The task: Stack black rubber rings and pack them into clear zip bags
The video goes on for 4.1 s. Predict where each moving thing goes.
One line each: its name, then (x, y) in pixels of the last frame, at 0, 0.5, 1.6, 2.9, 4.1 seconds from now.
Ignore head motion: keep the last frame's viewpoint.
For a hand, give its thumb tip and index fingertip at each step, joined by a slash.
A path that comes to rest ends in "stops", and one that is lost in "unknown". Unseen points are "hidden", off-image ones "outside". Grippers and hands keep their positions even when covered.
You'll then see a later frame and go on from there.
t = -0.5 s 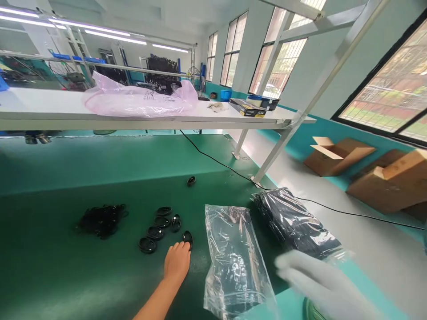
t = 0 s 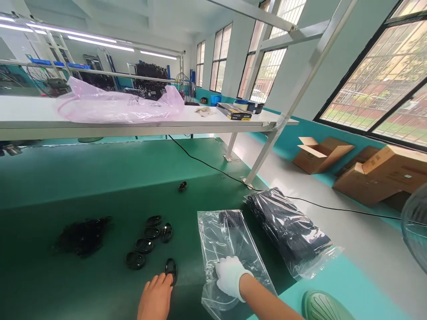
stack of black rubber rings: (171, 270) hidden hidden (172, 277) (181, 276)
clear zip bag, mostly empty: (230, 260) (222, 257) (223, 248) (232, 262) (232, 262)
left hand: (168, 283)/(171, 283) (214, 212)/(215, 208) (226, 206)/(223, 203) (170, 295)/(171, 290) (167, 266)/(176, 256)
right hand: (219, 280)/(218, 273) (226, 237)/(226, 218) (223, 236)/(225, 214) (186, 278)/(188, 278) (180, 282)/(179, 268)

